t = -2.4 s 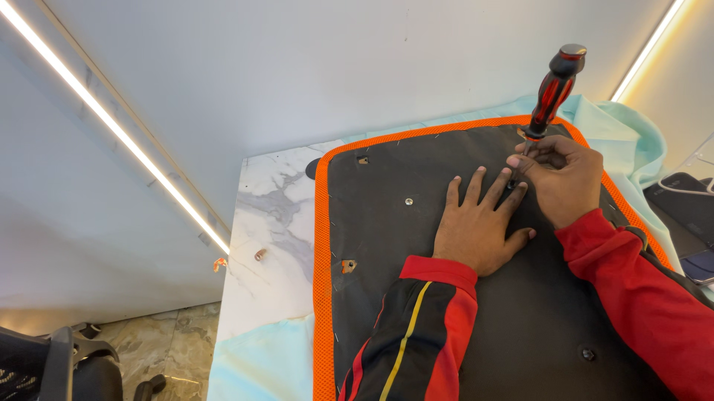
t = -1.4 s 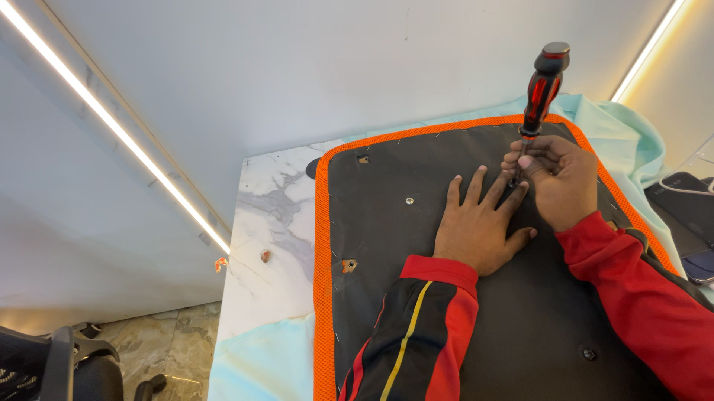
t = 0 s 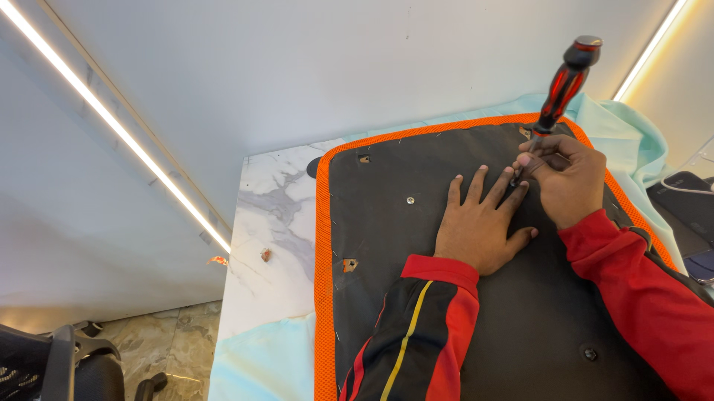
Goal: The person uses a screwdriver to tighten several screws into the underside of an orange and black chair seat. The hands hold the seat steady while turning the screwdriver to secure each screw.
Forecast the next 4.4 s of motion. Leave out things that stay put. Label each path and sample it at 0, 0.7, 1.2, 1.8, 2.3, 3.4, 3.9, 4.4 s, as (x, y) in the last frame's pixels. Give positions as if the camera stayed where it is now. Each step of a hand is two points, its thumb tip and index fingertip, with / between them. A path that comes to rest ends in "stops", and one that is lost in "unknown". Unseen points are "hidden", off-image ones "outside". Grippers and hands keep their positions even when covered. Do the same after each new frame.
red and black screwdriver: (556, 104) (561, 99) (573, 101) (571, 99) (555, 102) (566, 98) (568, 97) (580, 99)
right hand: (525, 156)/(528, 147) (531, 156)/(526, 142) (536, 156)/(533, 139) (530, 155)/(531, 142) (531, 159)/(527, 147) (536, 150)/(532, 140) (537, 152)/(534, 139) (544, 151)/(541, 134)

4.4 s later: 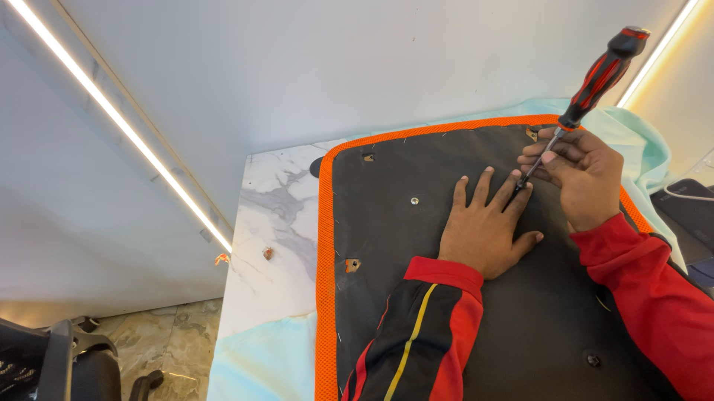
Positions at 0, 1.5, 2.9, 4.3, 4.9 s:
red and black screwdriver: (583, 101) (574, 96) (614, 117) (425, 156) (405, 141)
orange and black chair seat: (513, 281) (513, 281) (513, 281) (477, 277) (483, 254)
black screw: (520, 186) (518, 182) (465, 174) (327, 242) (343, 215)
left hand: (538, 235)/(523, 183) (537, 235)/(522, 182) (471, 180)/(473, 172) (326, 246)/(325, 234) (350, 216)/(347, 204)
right hand: (547, 153)/(543, 136) (533, 152)/(535, 140) (561, 158)/(565, 142) (409, 201)/(404, 192) (389, 173)/(385, 165)

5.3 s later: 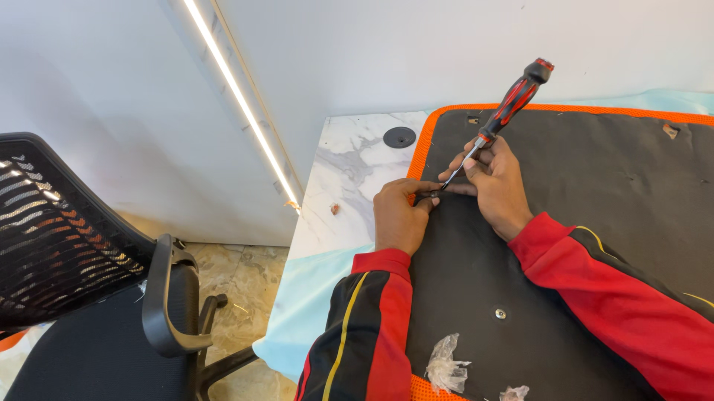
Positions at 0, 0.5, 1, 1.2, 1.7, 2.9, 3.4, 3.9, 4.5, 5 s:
red and black screwdriver: (498, 120) (482, 118) (449, 121) (447, 122) (449, 120) (441, 122) (460, 120) (437, 123) (447, 120) (441, 121)
right hand: (469, 159)/(468, 148) (455, 164)/(453, 151) (443, 169)/(438, 155) (437, 172)/(439, 158) (438, 170)/(425, 156) (430, 169)/(439, 149) (439, 165)/(435, 135) (438, 171)/(429, 144) (434, 168)/(438, 151) (430, 172)/(433, 159)

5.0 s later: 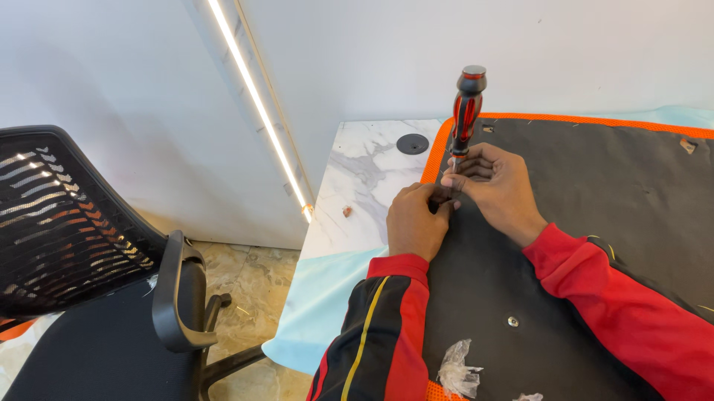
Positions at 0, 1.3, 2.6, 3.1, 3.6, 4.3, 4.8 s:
red and black screwdriver: (463, 126) (450, 130) (477, 132) (468, 132) (475, 130) (474, 131) (464, 135)
left hand: (452, 202)/(445, 198) (462, 214)/(446, 196) (460, 212)/(441, 197) (452, 208)/(437, 200) (453, 209)/(437, 203) (452, 211)/(434, 206) (423, 210)/(431, 189)

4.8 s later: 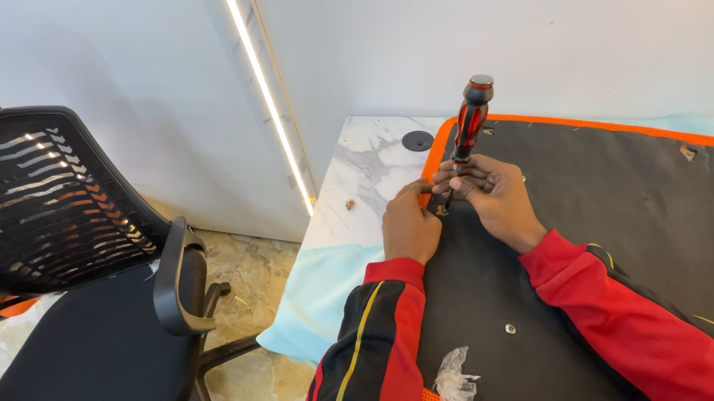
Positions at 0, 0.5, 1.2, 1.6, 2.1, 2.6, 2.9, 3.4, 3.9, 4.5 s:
red and black screwdriver: (465, 137) (464, 131) (470, 135) (472, 133) (477, 138) (477, 133) (486, 128) (690, 121) outside (674, 176)
orange and black chair seat: (589, 257) (589, 257) (589, 257) (589, 257) (589, 257) (589, 257) (589, 257) (576, 257) (591, 251) (536, 206)
black screw: (444, 209) (446, 207) (444, 213) (445, 209) (444, 211) (445, 209) (432, 192) (409, 163) stops
left hand: (422, 210)/(430, 190) (426, 205)/(428, 187) (425, 207)/(436, 190) (429, 208)/(433, 191) (430, 205)/(434, 188) (430, 207)/(434, 191) (456, 213)/(444, 177) (528, 250)/(511, 193) (553, 222)/(530, 169) (517, 163)/(490, 129)
right hand: (456, 184)/(449, 170) (457, 184)/(443, 167) (457, 187)/(451, 176) (455, 182)/(452, 163) (453, 189)/(445, 177) (454, 184)/(451, 179) (458, 179)/(460, 171) (621, 164)/(622, 155) (668, 209)/(664, 203) (629, 226)/(630, 220)

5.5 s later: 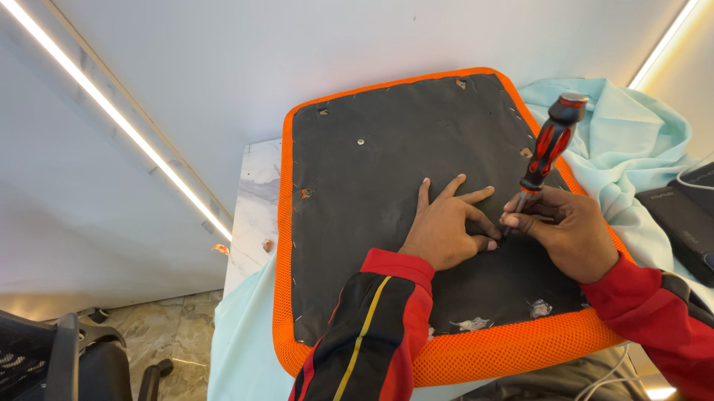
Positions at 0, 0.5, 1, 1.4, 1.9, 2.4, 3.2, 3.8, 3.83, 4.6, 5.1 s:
red and black screwdriver: (541, 163) (548, 163) (548, 178) (540, 173) (544, 177) (541, 173) (542, 172) (540, 168) (540, 167) (537, 161) (561, 161)

